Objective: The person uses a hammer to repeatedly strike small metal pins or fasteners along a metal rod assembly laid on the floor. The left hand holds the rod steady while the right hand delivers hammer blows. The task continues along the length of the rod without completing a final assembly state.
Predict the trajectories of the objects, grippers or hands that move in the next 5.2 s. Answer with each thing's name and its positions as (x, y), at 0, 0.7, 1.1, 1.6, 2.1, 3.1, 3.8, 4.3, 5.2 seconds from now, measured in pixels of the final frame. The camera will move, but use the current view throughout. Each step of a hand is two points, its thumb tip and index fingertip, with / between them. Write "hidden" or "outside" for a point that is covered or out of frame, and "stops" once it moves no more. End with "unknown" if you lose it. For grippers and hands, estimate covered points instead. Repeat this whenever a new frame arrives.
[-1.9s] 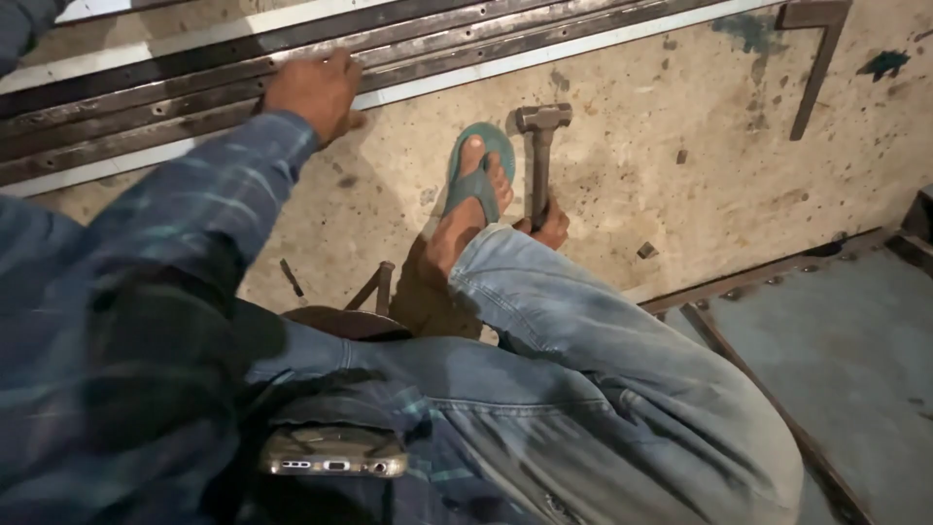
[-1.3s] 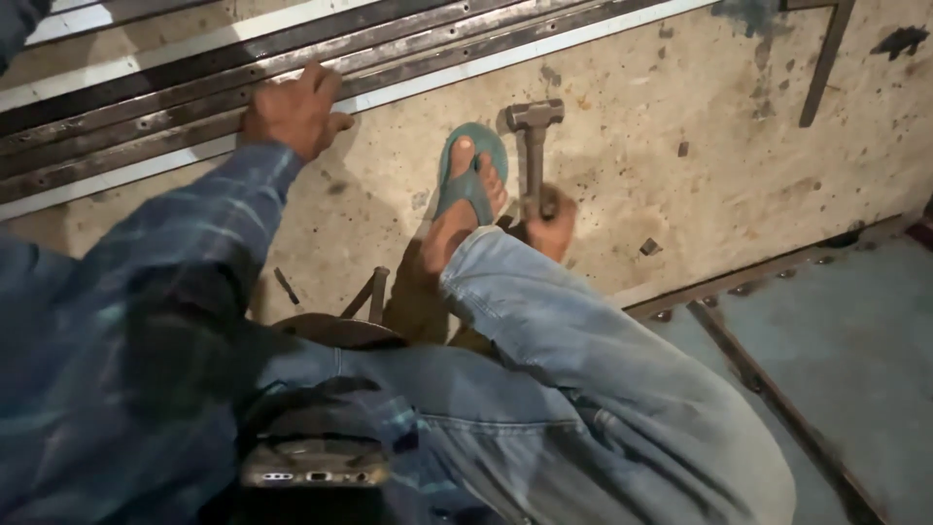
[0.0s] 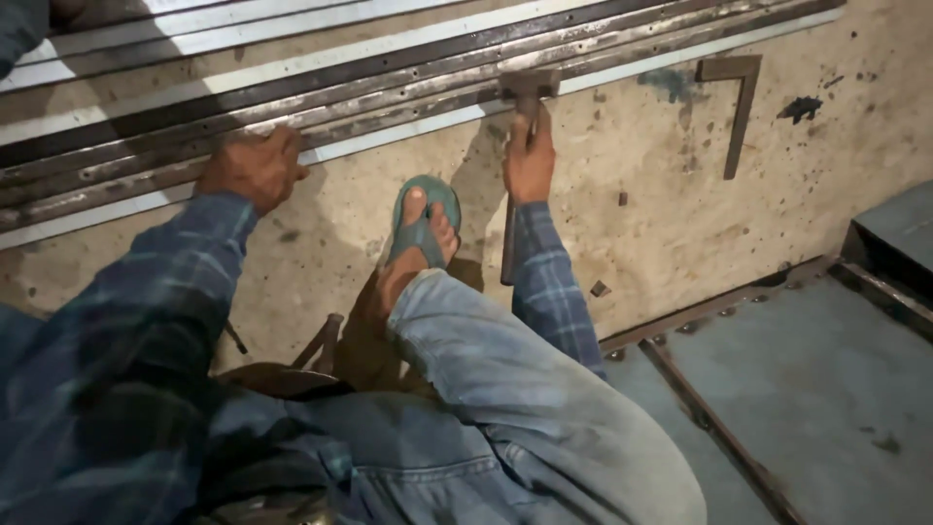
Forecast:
small sledge hammer: (523, 131) (515, 139) (506, 203) (503, 210) (510, 207) (507, 206) (487, 183) (474, 188) (478, 195)
small metal punch: hidden hidden hidden hidden hidden (463, 78) (468, 76) (473, 80) (485, 81)
left hand: (306, 166)/(290, 147) (305, 166)/(298, 144) (307, 168)/(295, 151) (309, 168)/(300, 149) (312, 170)/(297, 143) (467, 93)/(479, 77) (478, 83)/(476, 65) (477, 87)/(478, 69) (481, 88)/(489, 68)
right hand: (518, 113)/(539, 96) (509, 120)/(517, 109) (505, 194)/(519, 189) (503, 208)/(517, 204) (506, 206)/(522, 202) (503, 207)/(518, 202) (485, 176)/(496, 162) (461, 183)/(463, 174) (479, 191)/(469, 186)

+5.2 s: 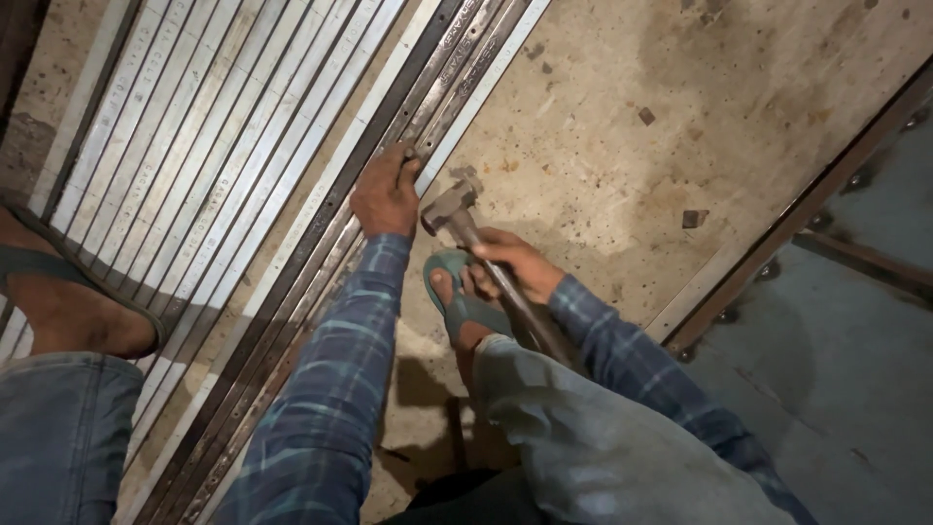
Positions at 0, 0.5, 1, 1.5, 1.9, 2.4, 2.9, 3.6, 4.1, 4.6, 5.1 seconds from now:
small sledge hammer: (480, 249) (495, 195) (522, 215) (486, 232) (495, 213) (563, 144) (468, 110) (460, 130) (460, 128) (461, 127) (513, 116)
small metal punch: (410, 155) (422, 159) (393, 147) (387, 162) (355, 170) (386, 87) outside (401, 27) (406, 29) (408, 33) (422, 42)
left hand: (412, 163)/(404, 143) (416, 169)/(416, 152) (404, 151)/(399, 135) (390, 157)/(387, 143) (372, 163)/(360, 147) (404, 96)/(397, 83) outside (409, 33)/(408, 12) (409, 37)/(407, 16) (409, 38)/(409, 13) (410, 59)/(420, 27)
right hand: (476, 249)/(469, 244) (495, 227)/(510, 220) (520, 239)/(518, 256) (494, 240)/(490, 270) (497, 222)/(497, 246) (552, 176)/(569, 184) (442, 136)/(453, 149) (428, 146)/(439, 166) (429, 147)/(438, 168) (432, 142)/(439, 164) (468, 132)/(485, 139)

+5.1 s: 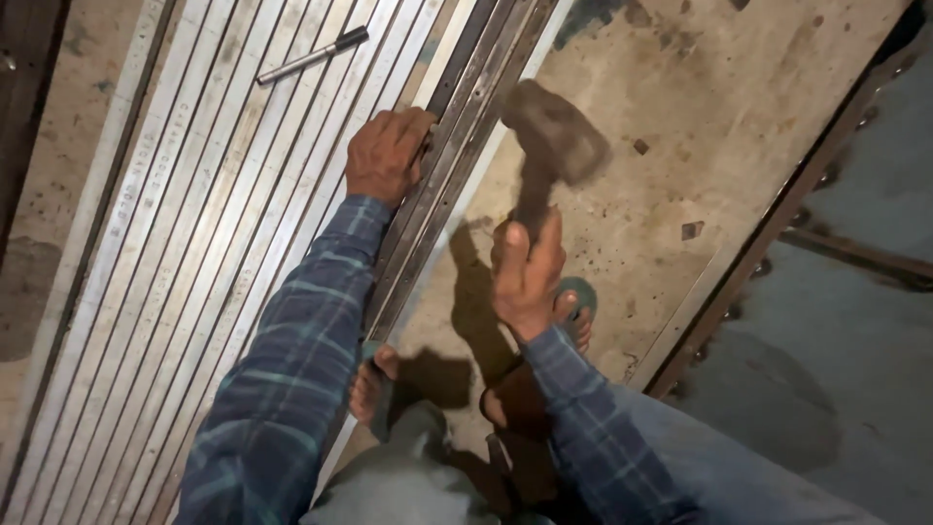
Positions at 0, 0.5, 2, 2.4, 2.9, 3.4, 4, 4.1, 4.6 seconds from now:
small sledge hammer: (534, 197) (473, 246) (473, 237) (473, 235) (473, 233) (474, 232) (503, 209) (556, 207) (506, 245)
small metal punch: (430, 130) (395, 121) (356, 111) (432, 108) (437, 107) (436, 109) (449, 132) (448, 131) (412, 106)
left hand: (418, 144)/(428, 118) (391, 112)/(393, 99) (373, 115)/(361, 96) (446, 112)/(440, 94) (444, 112)/(439, 94) (441, 113)/(437, 92) (443, 133)/(455, 114) (437, 137)/(452, 114) (418, 104)/(416, 89)
right hand: (496, 220)/(506, 217) (476, 255)/(462, 275) (480, 248)/(465, 268) (482, 244)/(468, 267) (481, 245)/(466, 266) (481, 243)/(466, 266) (499, 237)/(504, 241) (518, 237)/(525, 228) (495, 263)/(489, 273)

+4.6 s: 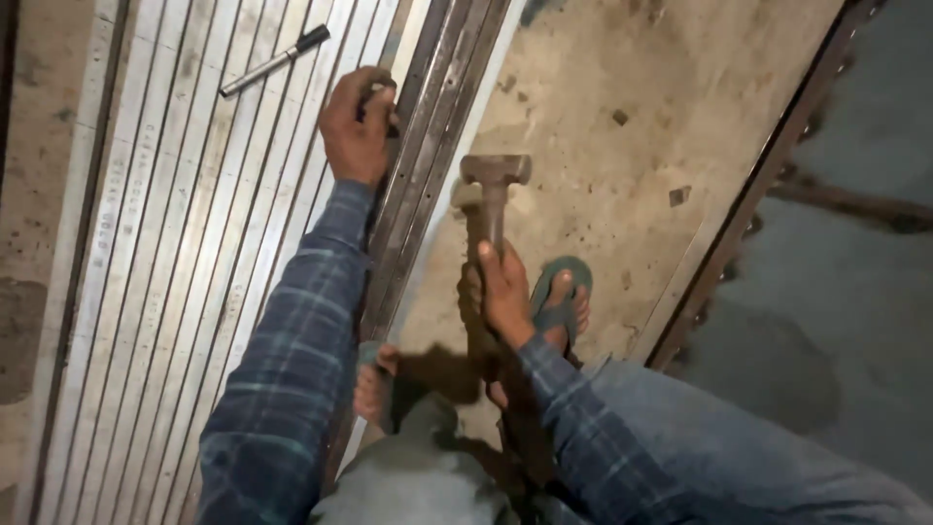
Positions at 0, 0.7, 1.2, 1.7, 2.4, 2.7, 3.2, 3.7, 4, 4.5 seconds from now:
small sledge hammer: (493, 223) (481, 239) (480, 243) (480, 244) (481, 242) (481, 241) (482, 240) (526, 198) (482, 189) (484, 261)
small metal punch: (380, 92) (420, 117) (413, 116) (419, 119) (417, 116) (421, 116) (425, 117) (440, 124) (437, 124) (396, 119)
left hand: (387, 89)/(382, 74) (428, 121)/(425, 100) (423, 122)/(415, 103) (426, 124)/(419, 105) (429, 120)/(420, 99) (428, 119)/(421, 98) (432, 118)/(424, 98) (434, 133)/(436, 113) (435, 130)/(436, 110) (406, 122)/(396, 104)
right hand: (484, 243)/(479, 253) (474, 254)/(470, 270) (473, 258)/(466, 269) (473, 259)/(467, 274) (477, 257)/(472, 272) (477, 256)/(473, 271) (478, 254)/(474, 270) (509, 233)/(509, 229) (470, 216)/(484, 217) (480, 271)/(475, 288)

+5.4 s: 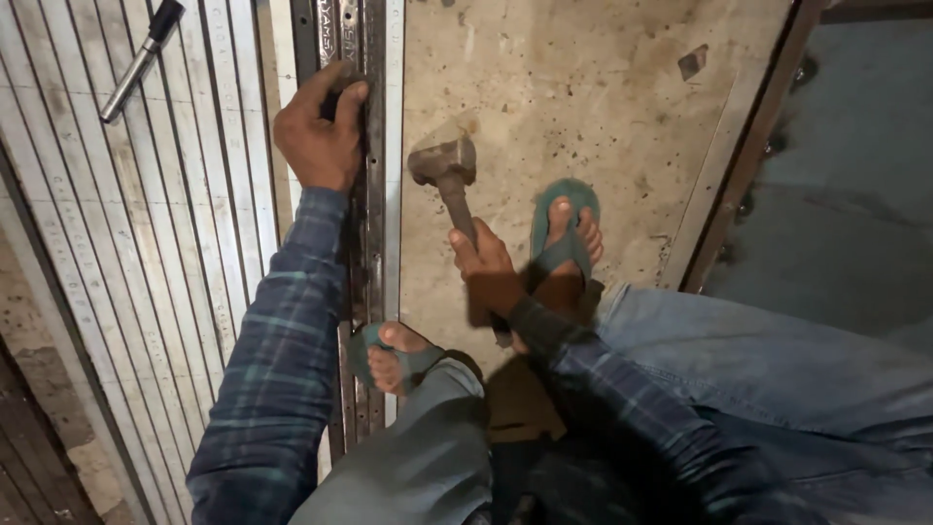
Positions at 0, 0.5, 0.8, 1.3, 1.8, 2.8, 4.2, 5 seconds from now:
small sledge hammer: (459, 211) (459, 214) (458, 215) (459, 184) (468, 159) (480, 185) (408, 22) (400, 33)
small metal punch: (347, 85) (346, 87) (346, 88) (373, 90) (329, 76) (337, 261) outside outside
left hand: (359, 86)/(342, 63) (361, 88)/(343, 68) (360, 89)/(345, 69) (377, 96)/(366, 71) (358, 82)/(341, 61) (357, 279)/(340, 224) outside outside
right hand: (453, 234)/(457, 245) (452, 235)/(458, 244) (452, 235)/(459, 246) (458, 221)/(460, 228) (466, 192)/(465, 206) (465, 195)/(462, 214) (378, 49)/(402, 77) (371, 61)/(388, 81)

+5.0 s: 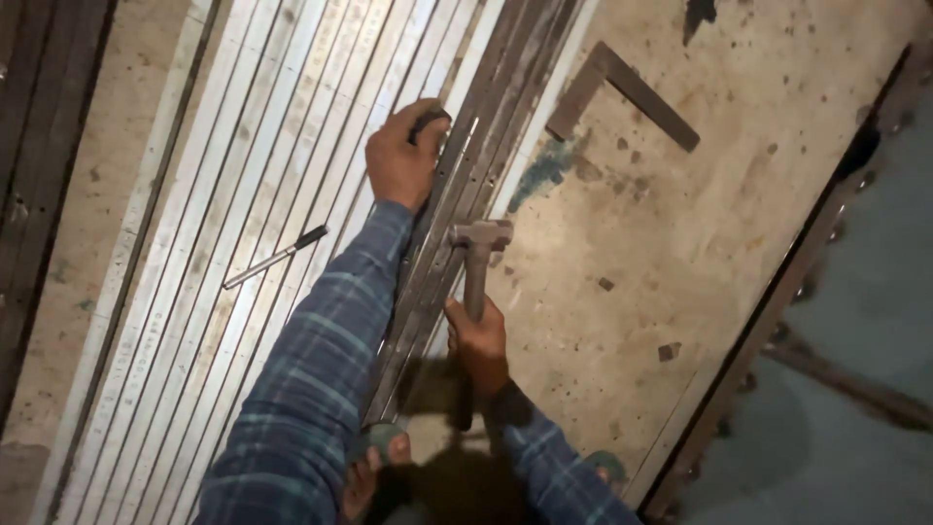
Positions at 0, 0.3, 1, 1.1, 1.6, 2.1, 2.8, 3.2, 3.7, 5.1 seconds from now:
small sledge hammer: (475, 287) (477, 285) (480, 285) (478, 288) (480, 271) (477, 275) (478, 273) (484, 268) (472, 275) (570, 207)
small metal punch: (433, 118) (438, 120) (430, 140) (443, 164) (435, 162) (440, 150) (451, 122) (454, 119) (454, 121) (471, 129)
left hand: (442, 121)/(434, 103) (449, 120)/(440, 102) (444, 143)/(439, 130) (451, 163)/(446, 150) (443, 167)/(437, 147) (441, 157)/(435, 138) (459, 125)/(452, 107) (460, 124)/(450, 106) (461, 125)/(451, 108) (466, 139)/(466, 116)
right hand: (448, 300)/(454, 315) (452, 298)/(459, 315) (456, 299)/(462, 315) (458, 302)/(467, 313) (457, 289)/(479, 271) (455, 292)/(490, 276) (458, 284)/(471, 313) (461, 285)/(488, 264) (454, 292)/(494, 286) (544, 251)/(546, 258)

